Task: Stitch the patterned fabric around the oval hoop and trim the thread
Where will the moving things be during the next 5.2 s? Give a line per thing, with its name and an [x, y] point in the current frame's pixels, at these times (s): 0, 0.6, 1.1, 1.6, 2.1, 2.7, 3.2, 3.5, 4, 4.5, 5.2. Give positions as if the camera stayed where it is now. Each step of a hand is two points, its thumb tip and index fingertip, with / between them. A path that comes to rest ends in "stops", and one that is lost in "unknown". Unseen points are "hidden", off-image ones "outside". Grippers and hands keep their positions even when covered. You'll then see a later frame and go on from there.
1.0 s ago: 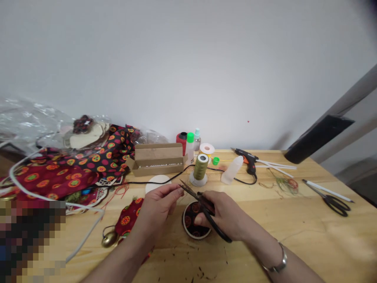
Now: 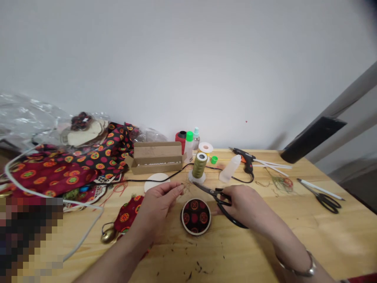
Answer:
large black scissors: [219, 199] [255, 208] [259, 210] stops
hoop covered in dark patterned fabric: [196, 216] [196, 216] [196, 216] [194, 218] [206, 202] [201, 200] [200, 198] [202, 201] [198, 213] stops
pale wooden outer hoop ring: [196, 217] [196, 217] [196, 217] [195, 219] [206, 203] [201, 199] [200, 197] [202, 200] [198, 212] stops
length of olive thread: [186, 187] [186, 187] [185, 187] [185, 187] hidden hidden hidden [195, 190] [193, 197] stops
left hand: [184, 186]/[184, 190] [185, 187]/[184, 192] [184, 186]/[183, 188] [185, 186]/[185, 188] [199, 206]/[202, 206] [196, 201]/[203, 202] [193, 200]/[200, 200] [191, 197]/[195, 196] [190, 196]/[191, 197] [191, 196]/[194, 198] [193, 197]/[196, 201]
right hand: [214, 205]/[226, 207] [264, 211]/[258, 209] [193, 244]/[195, 192] [195, 233]/[195, 190] [206, 213]/[212, 178] [211, 197]/[212, 179] [201, 186]/[199, 184] [204, 188]/[201, 188] [200, 203]/[196, 204] stops

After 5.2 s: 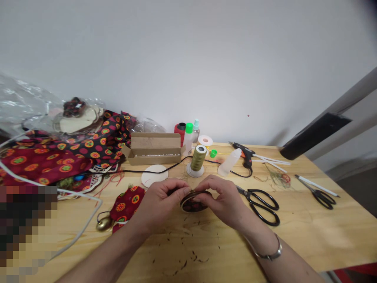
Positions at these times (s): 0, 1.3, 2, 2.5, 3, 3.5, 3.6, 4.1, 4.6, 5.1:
hoop covered in dark patterned fabric: [194, 203] [195, 203] [195, 210] [197, 212] [200, 208] [202, 199] [203, 198] [199, 203] [196, 208] [196, 210]
pale wooden outer hoop ring: [194, 202] [195, 203] [195, 210] [197, 212] [200, 208] [202, 199] [203, 198] [199, 203] [196, 208] [196, 210]
length of olive thread: [192, 190] [193, 192] [192, 191] [190, 190] [189, 190] [193, 183] [193, 182] [188, 183] [184, 182] [184, 182]
left hand: [191, 189]/[194, 193] [191, 193]/[196, 197] [191, 191]/[195, 196] [190, 190]/[194, 197] [181, 185]/[187, 177] [188, 191]/[188, 201] [188, 189]/[188, 203] [193, 187]/[199, 198] [192, 189]/[194, 201] [193, 190]/[193, 192]
right hand: [197, 195]/[195, 194] [197, 195]/[195, 195] [197, 194]/[192, 194] [196, 195]/[193, 195] [200, 191]/[198, 192] [206, 182]/[202, 184] [206, 182]/[202, 183] [202, 187]/[198, 190] [198, 192]/[195, 193] [197, 195]/[194, 196]

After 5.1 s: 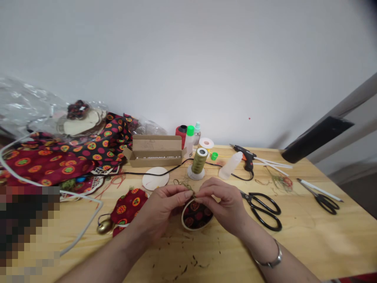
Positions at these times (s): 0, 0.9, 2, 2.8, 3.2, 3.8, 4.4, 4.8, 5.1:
hoop covered in dark patterned fabric: [197, 214] [196, 213] [197, 212] [197, 211] [196, 210] [194, 202] [192, 197] stops
pale wooden outer hoop ring: [197, 214] [196, 213] [197, 212] [197, 211] [196, 210] [194, 202] [192, 197] stops
left hand: [195, 193]/[194, 195] [194, 195]/[195, 199] [195, 198]/[197, 195] [195, 199]/[196, 196] [193, 196]/[195, 194] [191, 190]/[189, 186] [190, 187]/[187, 184] stops
right hand: [198, 198]/[196, 199] [198, 197]/[197, 191] [201, 194]/[196, 197] [201, 194]/[196, 199] [200, 193]/[195, 194] [202, 187]/[193, 185] [203, 192]/[193, 185] [205, 189]/[198, 189] [204, 189]/[200, 192]

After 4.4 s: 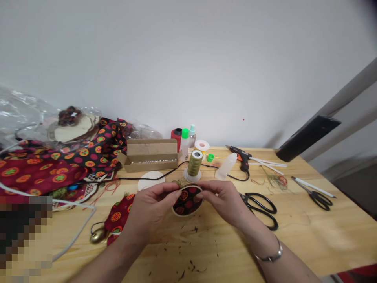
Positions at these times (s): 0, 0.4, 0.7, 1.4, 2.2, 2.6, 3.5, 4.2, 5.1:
hoop covered in dark patterned fabric: [187, 200] [190, 201] [189, 202] [184, 200] [188, 194] [188, 193] [187, 197] [189, 195] [190, 192]
pale wooden outer hoop ring: [187, 200] [190, 201] [189, 202] [184, 200] [188, 194] [188, 193] [187, 197] [189, 195] [190, 192]
left hand: [185, 191]/[182, 187] [183, 192]/[181, 187] [182, 191]/[180, 187] [180, 189]/[180, 184] [179, 185]/[182, 176] [183, 187]/[188, 180] [182, 186]/[190, 181] [182, 185]/[191, 183] [185, 191]/[190, 180]
right hand: [199, 195]/[188, 189] [201, 192]/[194, 193] [200, 192]/[195, 195] [196, 194]/[193, 195] [199, 189]/[199, 193] [199, 189]/[198, 191] [197, 190]/[200, 194] [198, 186]/[202, 192] [199, 187]/[197, 185]

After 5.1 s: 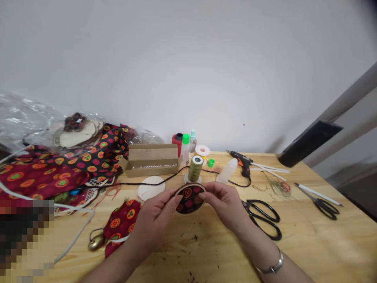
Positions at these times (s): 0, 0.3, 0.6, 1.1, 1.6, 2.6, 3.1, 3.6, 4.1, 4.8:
left hand: [185, 197]/[190, 186] [183, 192]/[191, 192] [180, 191]/[192, 192] [179, 190]/[189, 190] [182, 192]/[190, 190] [186, 197]/[193, 189] [186, 196]/[193, 185] [181, 196]/[189, 187] [184, 199]/[192, 185] [186, 197]/[191, 187]
right hand: [199, 194]/[197, 191] [195, 194]/[197, 197] [194, 195]/[195, 201] [202, 186]/[198, 190] [187, 217]/[193, 179] [186, 213]/[195, 180] [202, 187]/[195, 183] [202, 192]/[198, 188] [206, 189]/[200, 188] [202, 189]/[198, 197]

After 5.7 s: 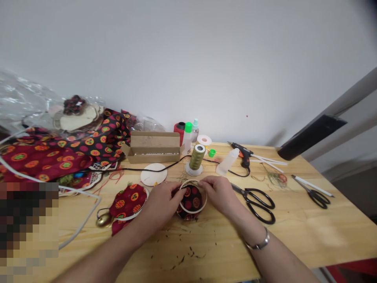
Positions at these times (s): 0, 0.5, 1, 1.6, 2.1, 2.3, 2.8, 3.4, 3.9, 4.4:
hoop covered in dark patterned fabric: [190, 203] [190, 203] [190, 203] [190, 203] [190, 204] [191, 201] [192, 198] [192, 195] [194, 189] [194, 191]
pale wooden outer hoop ring: [193, 197] [218, 213] [218, 211] [223, 208] [227, 206] stops
left hand: [186, 188]/[190, 192] [182, 189]/[188, 189] [183, 191]/[188, 193] [183, 192]/[188, 190] [185, 191]/[190, 188] [186, 186]/[190, 192] [187, 189]/[191, 193] [189, 192]/[192, 191] [185, 192]/[189, 185] [189, 197]/[188, 185]
right hand: [201, 182]/[197, 190] [221, 195]/[221, 207] [223, 193]/[212, 194] [180, 228]/[195, 184] [185, 228]/[194, 180] [187, 224]/[195, 179] [186, 222]/[198, 177] [188, 217]/[199, 178] [208, 190]/[206, 181] [207, 193]/[204, 191]

